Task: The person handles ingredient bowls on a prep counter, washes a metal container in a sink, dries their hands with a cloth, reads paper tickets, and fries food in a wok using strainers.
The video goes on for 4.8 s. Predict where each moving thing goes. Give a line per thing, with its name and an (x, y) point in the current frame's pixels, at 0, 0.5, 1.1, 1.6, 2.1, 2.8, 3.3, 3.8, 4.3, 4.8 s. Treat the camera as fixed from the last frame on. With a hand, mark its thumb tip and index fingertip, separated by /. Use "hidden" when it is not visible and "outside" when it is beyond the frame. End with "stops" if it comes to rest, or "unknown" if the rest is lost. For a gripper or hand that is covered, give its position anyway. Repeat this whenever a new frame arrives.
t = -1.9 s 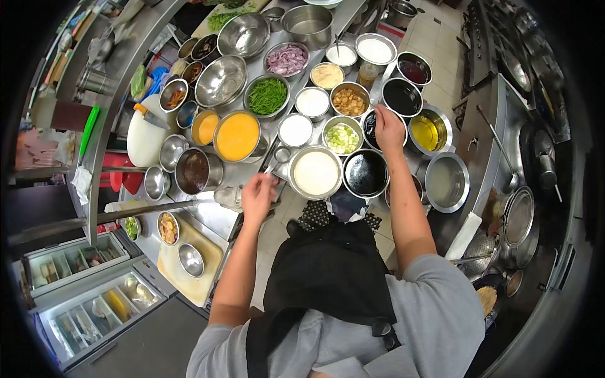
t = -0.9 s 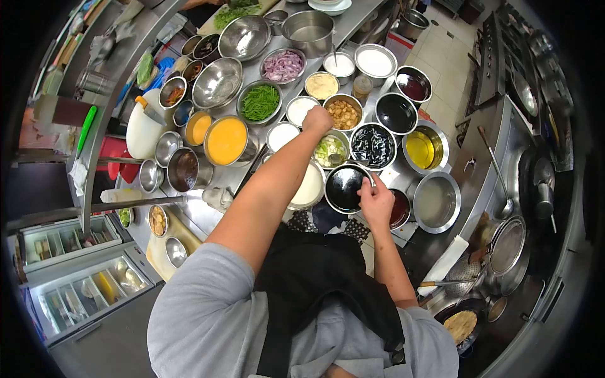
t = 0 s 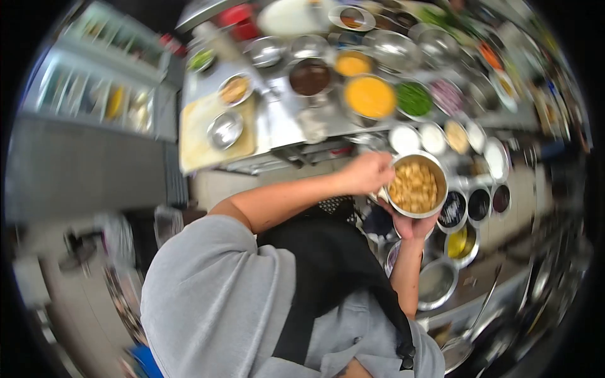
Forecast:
deep cylindrical steel container: (415, 185) (250, 128) (222, 122) (237, 114) (263, 121) (212, 156) (188, 161) (181, 145) (182, 104) (191, 106)
shallow steel bowl: (225, 129) (225, 129) (225, 129) (214, 129) (195, 137) stops
oil-stained paper liner: hidden hidden hidden hidden (268, 121) (217, 155) (191, 158) (185, 142) (185, 105) (192, 107)
left hand: (391, 170)/(385, 172) (204, 190)/(211, 192) (193, 220)/(198, 223) (198, 139)/(198, 140) (184, 148)/(184, 145) (196, 166)/(198, 163) (178, 171)/(180, 169) (171, 156)/(173, 154) (173, 114)/(174, 117) (177, 133)/(176, 140)
right hand: (442, 193)/(423, 170) (255, 113)/(245, 118) (208, 131)/(207, 108) (221, 110)/(235, 92) (267, 117)/(256, 112) (245, 132)/(252, 129) (273, 108)/(272, 105) (254, 117)/(253, 117) (258, 116)/(258, 114) (208, 123)/(210, 122)

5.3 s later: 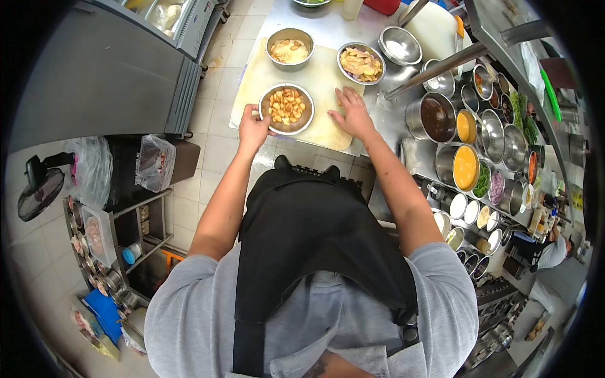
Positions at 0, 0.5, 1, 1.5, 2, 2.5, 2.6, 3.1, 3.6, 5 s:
deep cylindrical steel container: (289, 49) (289, 49) (289, 49) (289, 49) (289, 49) (289, 49) (289, 49) (289, 49) (291, 48) (341, 94)
shallow steel bowl: (286, 109) (301, 173) (321, 163) (316, 164) (315, 166) (306, 179) (306, 187) (332, 113) (319, 102) (302, 107)
oil-stained paper liner: (289, 51) (289, 51) (289, 51) (289, 51) (289, 51) (289, 51) (289, 51) (289, 51) (291, 51) (341, 93)
left hand: (269, 117)/(262, 109) (287, 180)/(280, 176) (316, 171)/(307, 163) (308, 175)/(302, 168) (309, 175)/(303, 168) (296, 192)/(288, 184) (287, 198)/(279, 189) (288, 104)/(283, 105) (275, 53)/(273, 60) (285, 83)/(286, 92)
right hand: (334, 109)/(338, 91) (332, 123)/(330, 114) (335, 133)/(344, 115) (320, 152)/(317, 136) (327, 162)/(327, 143) (323, 186)/(320, 179) (325, 185)/(321, 177) (347, 120)/(344, 117) (336, 111)/(332, 110) (370, 92)/(354, 78)

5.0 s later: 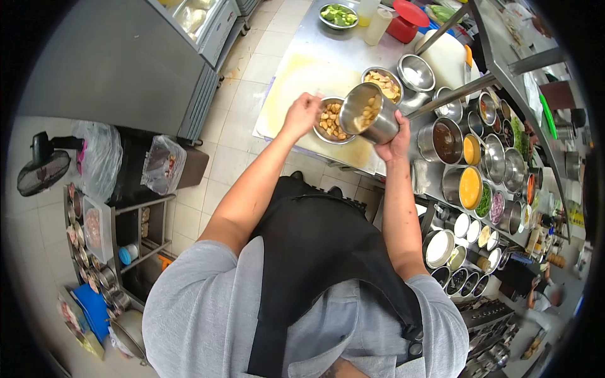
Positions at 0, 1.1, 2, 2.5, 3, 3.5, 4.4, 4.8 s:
deep cylindrical steel container: (369, 112) (330, 109) (385, 118) (296, 138) (162, 162) (111, 173) (105, 208) (107, 277)
oil-stained paper liner: (369, 112) hidden (384, 115) (308, 135) hidden hidden hidden hidden
left hand: (320, 97)/(318, 106) (306, 122)/(312, 118) (324, 125)/(323, 106) (293, 140)/(286, 124) (152, 182)/(151, 175) (117, 187)/(116, 182) (122, 235)/(121, 234) (108, 268)/(108, 273)
right hand: (398, 113)/(382, 99) (320, 123)/(317, 95) (416, 111)/(393, 91) (320, 117)/(284, 98) (152, 157)/(153, 159) (100, 167)/(102, 164) (93, 198)/(97, 209) (92, 271)/(102, 281)

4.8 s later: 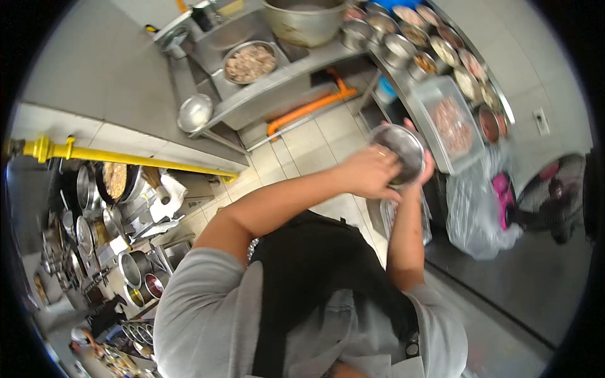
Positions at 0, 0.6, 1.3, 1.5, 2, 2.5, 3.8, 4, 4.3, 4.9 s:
deep cylindrical steel container: (397, 156) (490, 224) (488, 170) (399, 101) (219, 103) (210, 210) (355, 309) (380, 318) (398, 332) (411, 371)
left hand: (397, 198)/(397, 167) (480, 256)/(489, 240) (453, 188)/(458, 188) (363, 94)/(382, 105) (201, 115)/(192, 104) (212, 221)/(209, 225) (362, 308)/(363, 309) (387, 316)/(389, 315) (404, 331)/(400, 328) (416, 371)/(411, 368)
right hand: (432, 153)/(406, 123) (506, 236)/(507, 220) (515, 188)/(507, 172) (432, 104)/(414, 93) (238, 75)/(234, 80) (218, 80)/(218, 85) (237, 268)/(240, 265) (282, 325)/(283, 321) (316, 348)/(313, 344) outside

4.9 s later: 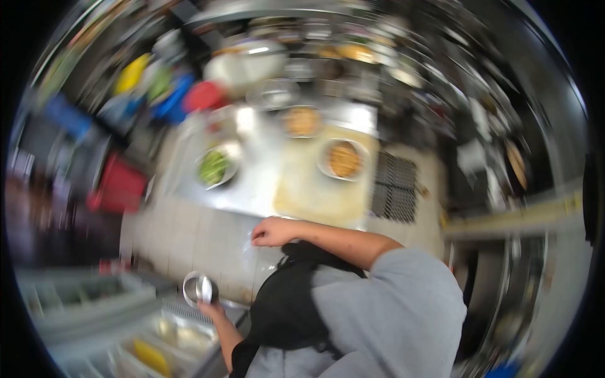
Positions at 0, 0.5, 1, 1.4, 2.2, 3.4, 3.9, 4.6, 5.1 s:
deep cylindrical steel container: (199, 289) (156, 294) (94, 259) (79, 254) (52, 223) (54, 156) (60, 140) (68, 116) (72, 108)
left hand: (199, 299)/(203, 291) (157, 302)/(158, 302) (93, 264)/(96, 264) (77, 258)/(79, 259) (51, 227)/(52, 226) (52, 158)/(53, 156) (58, 140)/(60, 138) (66, 116)/(68, 115) (71, 108)/(73, 107)
right hand: (256, 245)/(258, 243) (127, 250)/(132, 249) (122, 204)/(129, 201) (68, 211)/(71, 210) (60, 196)/(62, 196) (65, 170)/(66, 171) (61, 155)/(63, 156) (70, 96)/(70, 96) (82, 89)/(83, 88)

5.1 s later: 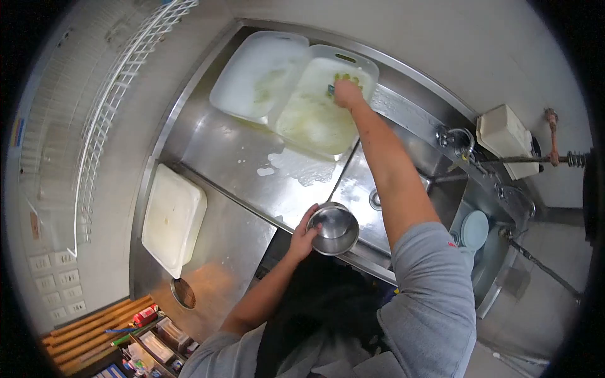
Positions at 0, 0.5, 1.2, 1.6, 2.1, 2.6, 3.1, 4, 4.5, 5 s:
deep cylindrical steel container: (333, 229) (405, 197) (426, 204) (415, 196) (413, 195) (406, 190) (405, 192) (419, 202) (426, 202) hidden
blue-green scouring sponge: (334, 90) (407, 198) (428, 211) (423, 202) (416, 190) hidden hidden (442, 182) (424, 184) (407, 186)
left hand: (321, 225)/(317, 207) (400, 184)/(392, 174) (426, 192)/(415, 182) (413, 189)/(402, 181) (410, 183)/(399, 168) (408, 184)/(396, 169) (399, 189)/(395, 173) (411, 172)/(414, 176) (433, 179)/(416, 183) (420, 190)/(416, 193)
right hand: (342, 99)/(338, 88) (383, 226)/(388, 202) (420, 221)/(416, 215) (405, 213)/(405, 209) (400, 199)/(399, 194) (398, 205)/(398, 202) (404, 205)/(405, 201) (435, 183)/(433, 179) (442, 188)/(424, 189) (415, 190)/(415, 180)

